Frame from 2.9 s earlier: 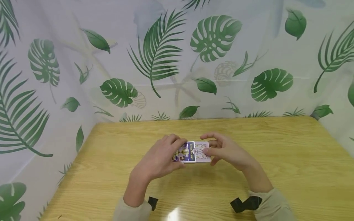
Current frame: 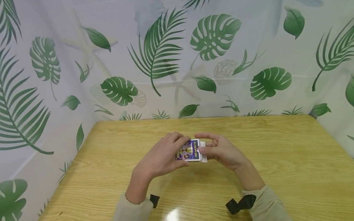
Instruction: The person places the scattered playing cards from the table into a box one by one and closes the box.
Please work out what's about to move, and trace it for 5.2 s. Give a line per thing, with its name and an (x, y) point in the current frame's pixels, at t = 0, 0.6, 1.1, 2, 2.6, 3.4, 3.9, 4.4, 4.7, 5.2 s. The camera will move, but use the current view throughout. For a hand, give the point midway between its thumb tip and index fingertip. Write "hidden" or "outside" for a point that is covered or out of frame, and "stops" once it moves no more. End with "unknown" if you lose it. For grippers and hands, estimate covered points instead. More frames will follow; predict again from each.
purple playing card box: (188, 150) (189, 151) (190, 151) (189, 150) (189, 147) (191, 134) (195, 136) (196, 143) (194, 143) (193, 141)
left hand: (195, 149) (196, 149) (197, 150) (196, 148) (194, 147) (196, 131) (189, 125) (192, 130) (191, 128) (190, 126)
right hand: (201, 140) (201, 141) (202, 141) (202, 139) (204, 132) (210, 125) (210, 124) (208, 129) stops

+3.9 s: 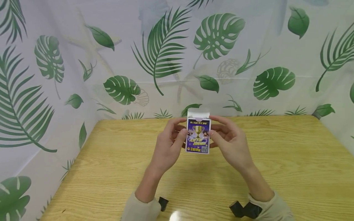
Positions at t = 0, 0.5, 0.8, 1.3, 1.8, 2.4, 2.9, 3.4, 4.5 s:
purple playing card box: (198, 135) (199, 143) (197, 142) (196, 140) (196, 142) (197, 141) (196, 141) (195, 141) hidden
right hand: (213, 124) (211, 128) (210, 129) (210, 127) (209, 129) (210, 129) (206, 133) (205, 139) unknown

